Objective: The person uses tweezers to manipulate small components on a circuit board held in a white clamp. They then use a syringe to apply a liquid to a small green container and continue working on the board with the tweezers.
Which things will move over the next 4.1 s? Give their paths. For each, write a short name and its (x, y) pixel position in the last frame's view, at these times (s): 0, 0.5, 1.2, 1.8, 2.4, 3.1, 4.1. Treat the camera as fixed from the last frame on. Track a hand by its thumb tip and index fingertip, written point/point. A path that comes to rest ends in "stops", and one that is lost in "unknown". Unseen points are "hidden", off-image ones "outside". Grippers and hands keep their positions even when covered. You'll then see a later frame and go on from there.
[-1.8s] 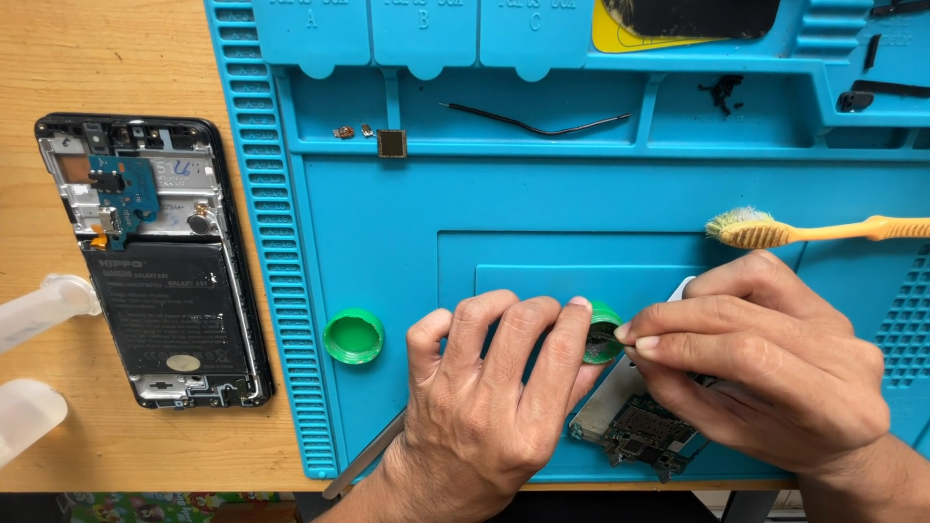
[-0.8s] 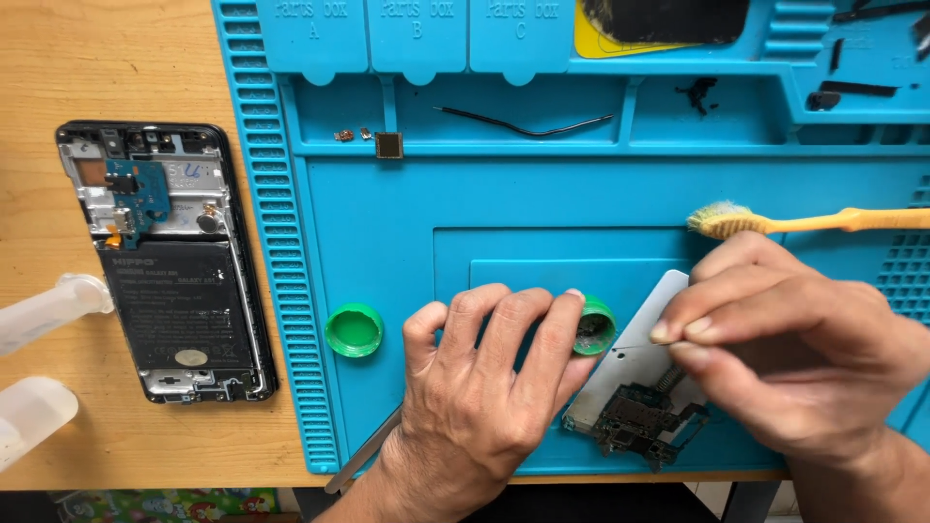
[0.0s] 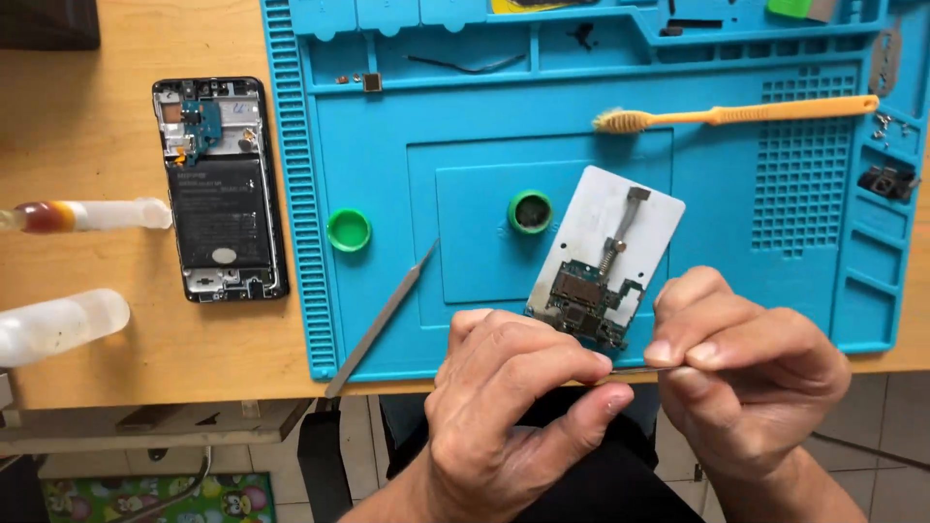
small metal scalpel blade: (634, 370) (693, 366) (673, 341) (693, 308) (732, 300) (703, 288) (703, 288)
metal tweezers: (382, 320) (382, 320) (382, 320) (382, 320) (382, 320) (375, 345) outside
syringe with amber flux: (84, 215) (84, 215) (84, 215) (84, 215) (92, 247) (211, 411) (458, 428)
left hand: (626, 381)/(600, 369) (542, 371)/(535, 376) (557, 402)/(558, 394) outside/(160, 508) (105, 290)/(57, 250) (187, 495)/(199, 458) (468, 480)/(442, 498)
right hand: (679, 371)/(703, 362) (726, 380)/(750, 378) (706, 350)/(725, 342) (717, 324)/(724, 315) (758, 290)/(773, 282) (405, 326)/(400, 325) outside

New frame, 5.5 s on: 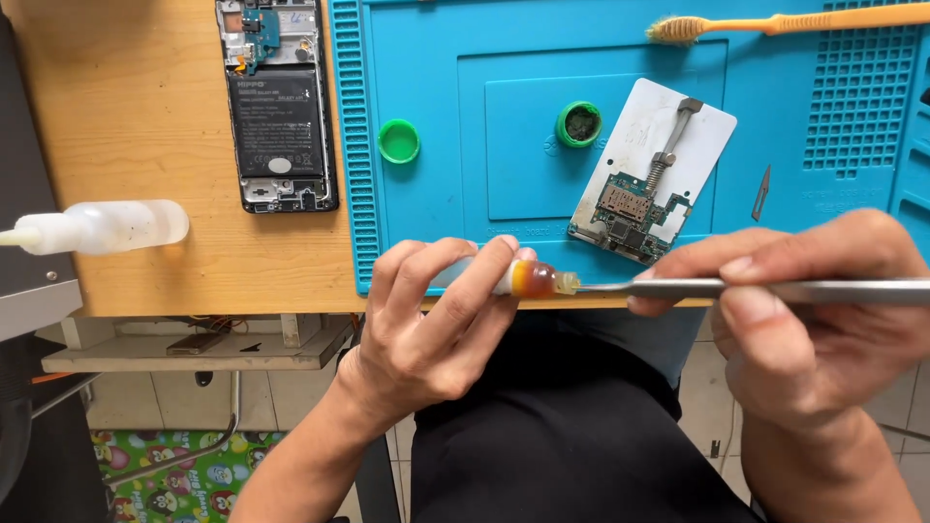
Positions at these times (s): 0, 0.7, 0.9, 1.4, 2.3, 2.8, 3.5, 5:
metal tweezers: (756, 291) (760, 357) (770, 391) (732, 430) (733, 421) (679, 201) (666, 199) (676, 192)
syringe with amber flux: (501, 276) (510, 301) (497, 302) (497, 316) (476, 286) (412, 240) (416, 252) (417, 247)
left hand: (525, 270)/(502, 292) (544, 288)/(536, 292) (537, 294)/(528, 302) (532, 311)/(530, 309) (504, 273)/(504, 271) (425, 218)/(451, 197) (441, 217)/(443, 199) (439, 216)/(448, 205)
right hand: (740, 278)/(744, 279) (759, 365)/(774, 345) (805, 419)/(816, 391) (734, 433)/(679, 382) (738, 433)/(710, 380) (650, 180)/(639, 168) (642, 190)/(621, 171) (643, 175)/(639, 152)

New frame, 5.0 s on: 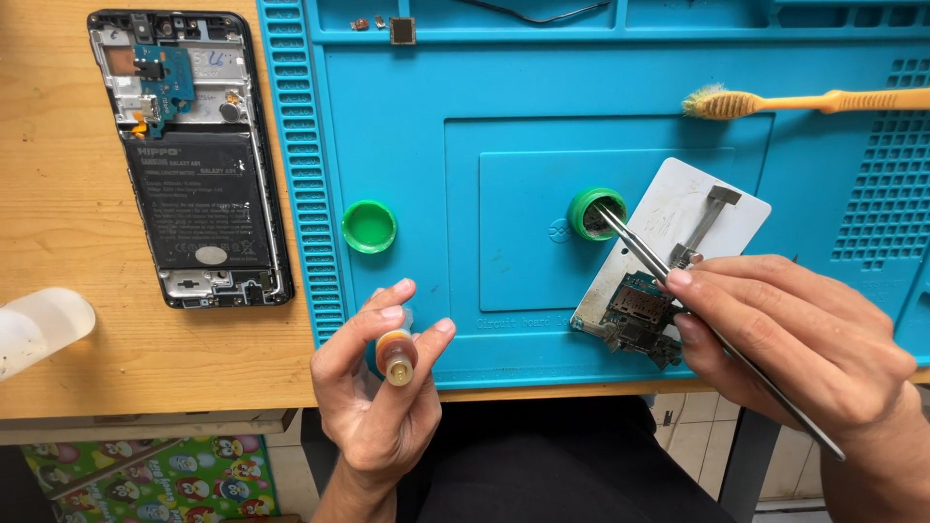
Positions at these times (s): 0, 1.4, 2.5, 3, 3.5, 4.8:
small metal scalpel blade: (781, 280) (781, 280) (781, 280) (781, 280) (781, 280) (792, 300)
metal tweezers: (718, 330) (721, 334) (786, 362) outside hidden outside
syringe with amber flux: (397, 344) (389, 340) (369, 334) stops
left hand: (425, 327)/(439, 327) (406, 335)/(437, 327) (393, 336)/(427, 331) (393, 423)/(360, 416) outside (825, 278)/(844, 263)
right hand: (684, 318)/(680, 284) (694, 319)/(684, 292) (751, 349)/(753, 311) (928, 383)/(924, 334) unknown

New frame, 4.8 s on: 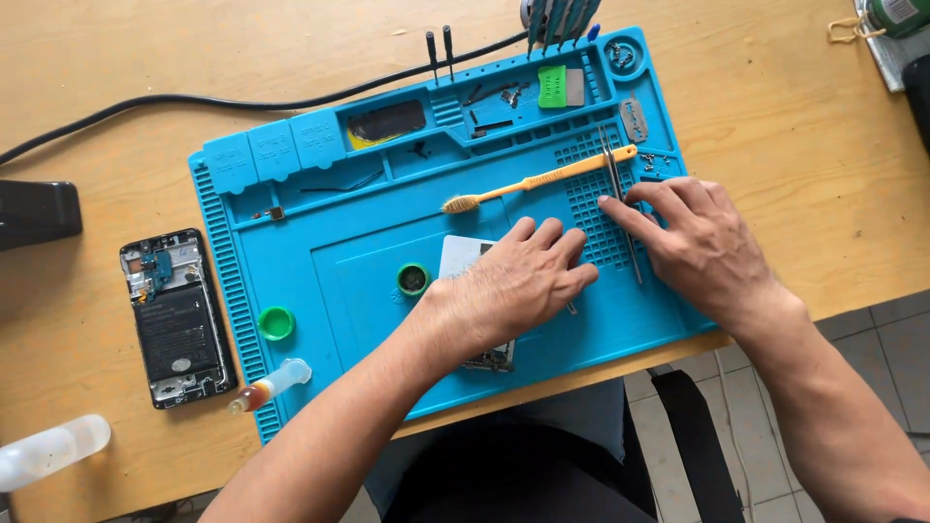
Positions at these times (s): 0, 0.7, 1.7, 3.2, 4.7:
small metal scalpel blade: (571, 307) (511, 365) (424, 260) (385, 269) (391, 269)
metal tweezers: (620, 206) (470, 221) stops
left hand: (569, 285)/(578, 272) (485, 372)/(468, 361) (419, 303)/(374, 254) (399, 276)/(378, 264) (395, 273)/(376, 263)
right hand: (653, 216)/(607, 201) (536, 380)/(539, 334) (438, 253)/(430, 252) (394, 266)/(397, 270) (402, 267)/(405, 268)

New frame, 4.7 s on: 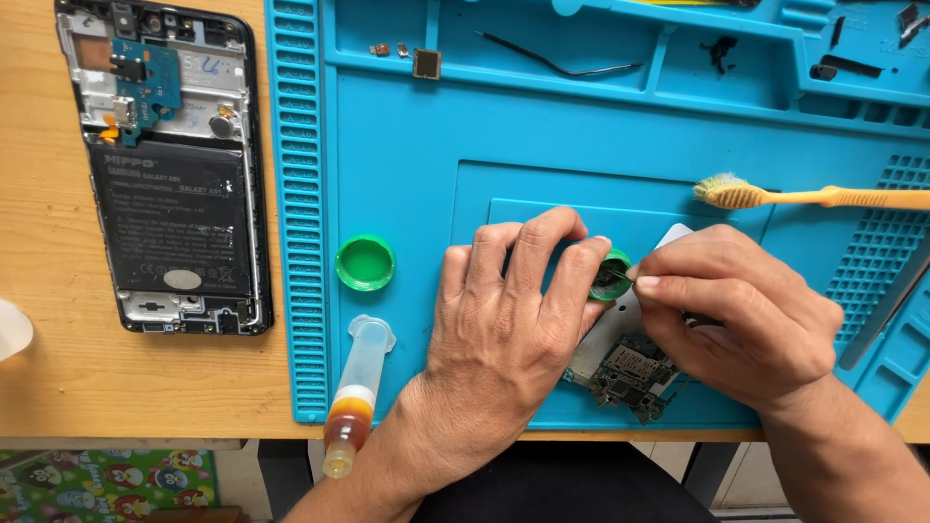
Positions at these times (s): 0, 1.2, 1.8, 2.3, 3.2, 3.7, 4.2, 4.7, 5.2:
left hand: (604, 270)/(595, 252) (615, 266)/(600, 251) (624, 272)/(601, 251) (618, 268)/(601, 254) (618, 263)/(600, 256) (623, 270)/(601, 256) (617, 266)/(599, 257) (613, 259)/(599, 259) (620, 264)/(599, 255)
right hand: (640, 279)/(649, 286) (643, 281)/(649, 292) (651, 275)/(658, 289) (646, 280)/(651, 291) (642, 287)/(647, 295) (644, 287)/(646, 297) (642, 297)/(641, 300) (649, 306)/(645, 301) (654, 312)/(645, 300)

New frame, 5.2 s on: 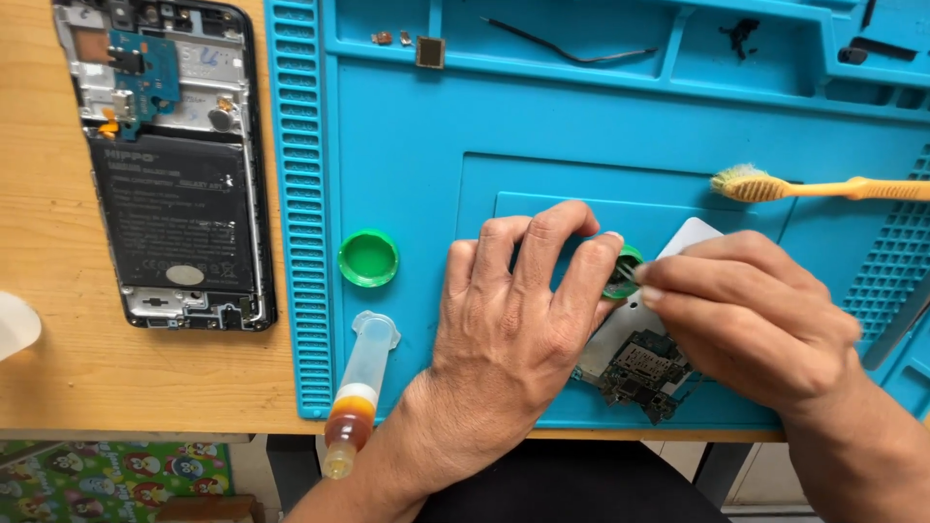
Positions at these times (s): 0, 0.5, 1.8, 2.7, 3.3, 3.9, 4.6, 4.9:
small metal scalpel blade: (628, 272) (631, 273) (629, 277) (768, 400) (721, 463) (809, 406) hidden hidden
left hand: (629, 260)/(607, 251) (616, 260)/(607, 249) (627, 256)/(607, 251) (726, 443)/(745, 445) outside (618, 443)/(617, 443) (605, 478)/(603, 459) outside
right hand: (664, 310)/(655, 297) (666, 310)/(656, 301) (654, 298)/(650, 295) (795, 373)/(811, 373) (731, 421)/(746, 425) (856, 393)/(865, 386) (821, 325)/(831, 294) (746, 323)/(715, 317)

